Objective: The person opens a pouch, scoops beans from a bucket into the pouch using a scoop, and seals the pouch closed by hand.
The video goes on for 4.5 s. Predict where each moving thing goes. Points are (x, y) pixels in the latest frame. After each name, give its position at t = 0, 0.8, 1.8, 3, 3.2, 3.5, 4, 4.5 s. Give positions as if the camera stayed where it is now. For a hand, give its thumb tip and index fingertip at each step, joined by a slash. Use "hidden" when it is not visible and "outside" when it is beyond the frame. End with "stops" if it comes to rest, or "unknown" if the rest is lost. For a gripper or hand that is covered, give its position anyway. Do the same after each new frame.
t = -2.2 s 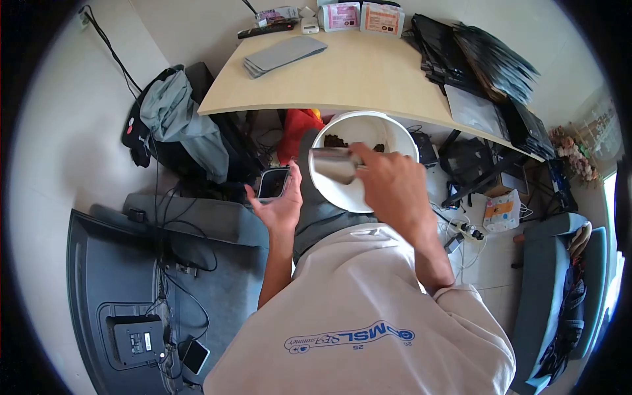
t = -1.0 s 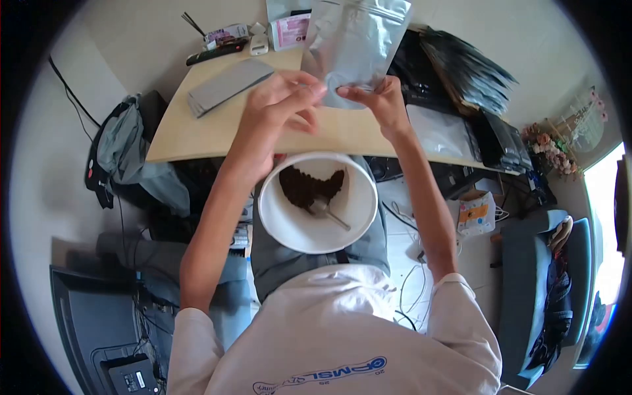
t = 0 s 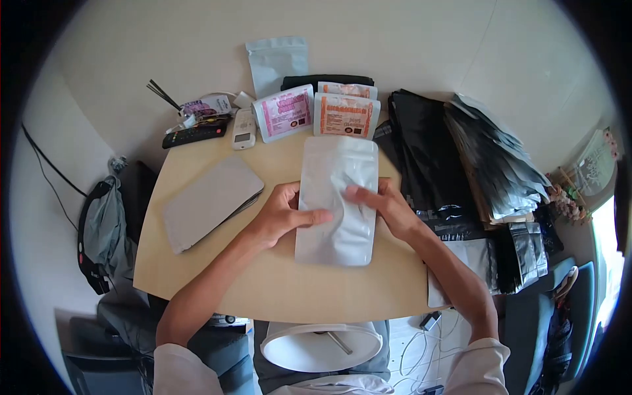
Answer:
silver foil zip pouch: (337, 201) (337, 255) (334, 251) (342, 233) (340, 236) (349, 204) (321, 168) (494, 85)
left hand: (329, 218)/(329, 196) (332, 211)/(333, 207) (322, 196)/(326, 194) (332, 216)/(336, 212) (332, 221)/(336, 214) (334, 222)/(342, 208) (314, 203)/(334, 174) (324, 213)/(349, 200)
right hand: (349, 194)/(346, 194) (341, 211)/(339, 212) (346, 192)/(342, 210) (356, 194)/(352, 182) (345, 185)/(343, 184) (358, 154)/(364, 139) (328, 237)/(354, 175) (498, 110)/(517, 93)

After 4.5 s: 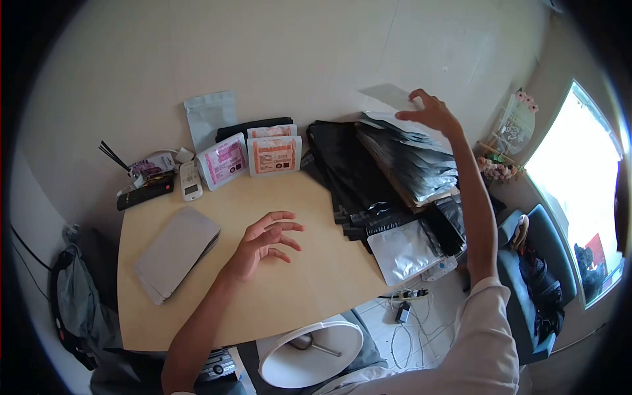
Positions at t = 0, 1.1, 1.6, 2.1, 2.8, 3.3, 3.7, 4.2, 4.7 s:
silver foil zip pouch: (177, 253) (177, 253) (190, 219) (263, 190) (286, 200) (260, 209) (265, 202) (267, 185) (241, 224)
left hand: (280, 229)/(294, 218) (290, 242)/(298, 238) (287, 245)/(294, 241) (220, 192)/(248, 199) (271, 222)/(269, 231) (268, 224)/(270, 229) (269, 233)/(265, 241) (260, 225)/(252, 232) (267, 274)/(255, 260)
right hand: (397, 117)/(413, 98) (212, 239)/(182, 226) (228, 195)/(215, 193) (304, 180)/(294, 178) (273, 239)/(280, 227) (279, 227)/(284, 228) (286, 226)/(287, 218) (290, 226)/(270, 189) (272, 277)/(251, 254)

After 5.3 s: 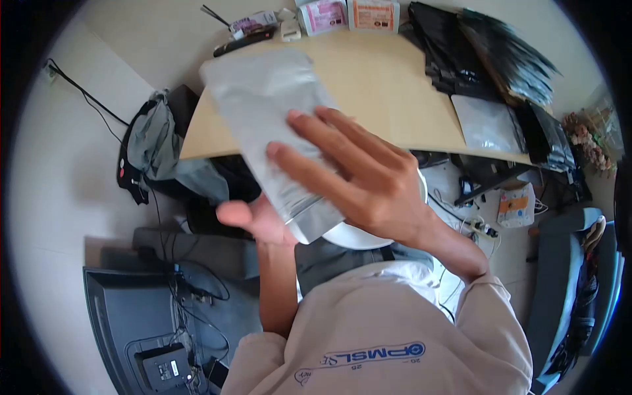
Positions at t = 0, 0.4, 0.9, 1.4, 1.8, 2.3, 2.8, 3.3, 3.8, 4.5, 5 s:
silver foil zip pouch: (276, 138) (265, 200) (270, 216) (269, 217) (270, 220) (264, 221) (266, 222) (265, 221) (263, 220) (260, 221) (257, 228)
metal scoop: (366, 200) (365, 200) (363, 200) (384, 167) (383, 168) (353, 194) (356, 194) (356, 194) (356, 192) (356, 212) (314, 245)
left hand: (201, 231)/(287, 118) (250, 232)/(288, 180) (245, 225)/(286, 196) (245, 223)/(286, 200) (247, 224)/(288, 203) (240, 228)/(281, 205) (234, 233)/(277, 197) unknown
right hand: (316, 174)/(282, 148) (332, 230)/(291, 210) (366, 206)/(377, 199) (388, 178)/(389, 161) (374, 186)/(377, 181) (365, 195)/(364, 181) (371, 203)/(372, 187) (373, 204)/(374, 188) (372, 204)/(374, 187) (392, 218)/(383, 193) (343, 238)/(326, 213)

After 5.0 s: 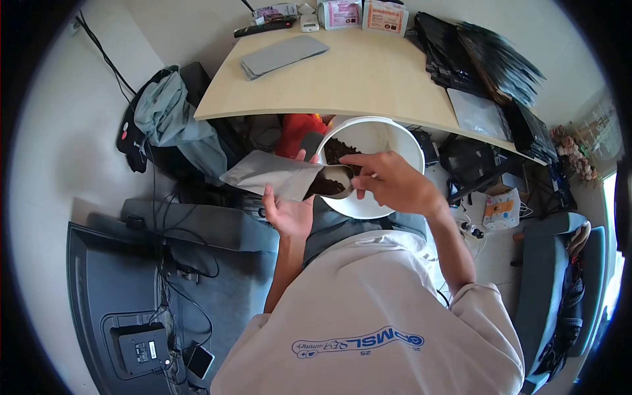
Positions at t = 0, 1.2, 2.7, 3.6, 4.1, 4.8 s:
metal scoop: (334, 182) (362, 174) (360, 171) (373, 174) (362, 171) (362, 165)
left hand: (264, 185)/(287, 152) (254, 184)/(289, 162) (259, 184)/(288, 164) stops
right hand: (358, 182)/(342, 161) (368, 177)/(369, 167) (388, 177)/(379, 162) (393, 173)/(393, 165) (369, 178)/(372, 166) (382, 173)/(381, 162)

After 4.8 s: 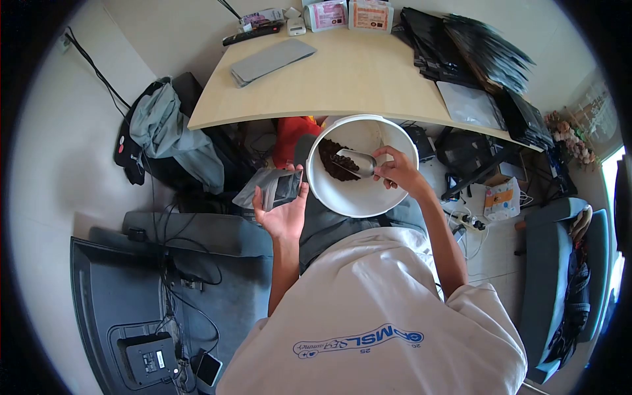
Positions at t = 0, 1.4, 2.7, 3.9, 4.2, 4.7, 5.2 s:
metal scoop: (355, 164) (350, 167) (350, 160) (315, 181) (362, 165) (347, 171) (349, 167)
right hand: (376, 170)/(375, 159) (376, 169)/(372, 155) (374, 166)/(371, 153) (340, 178)/(335, 162) (380, 165)/(381, 157) (362, 175)/(361, 166) (368, 173)/(366, 161)

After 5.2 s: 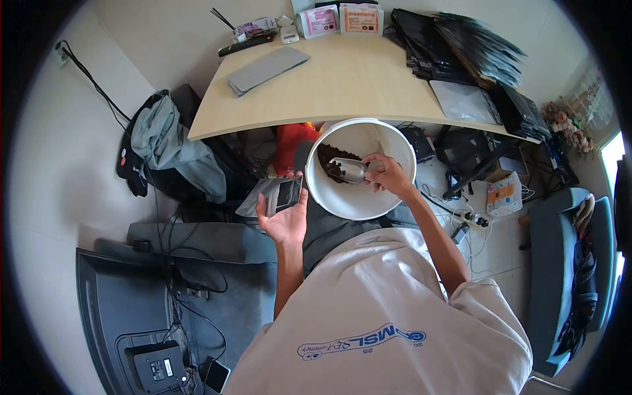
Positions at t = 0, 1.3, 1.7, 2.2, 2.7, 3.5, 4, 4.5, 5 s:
silver foil zip pouch: (271, 196) (263, 196) (273, 173) (417, 55) (374, 2) (364, 42) (362, 63) (363, 69) (363, 68)
metal scoop: (348, 171) (334, 175) (359, 179) (366, 165) (374, 145) stops
left hand: (258, 196)/(280, 175) (246, 199)/(274, 174) (248, 178)/(289, 149) (377, 30)/(439, 54) (367, 11)/(358, 12) (362, 53)/(361, 53) stops
right hand: (367, 175)/(364, 164) (357, 179)/(349, 161) (369, 181)/(366, 168) (383, 91)/(367, 53) (377, 34)/(373, 26) (370, 42)/(368, 46) (368, 40)/(364, 43) (366, 48)/(368, 52) (365, 49)/(368, 51)

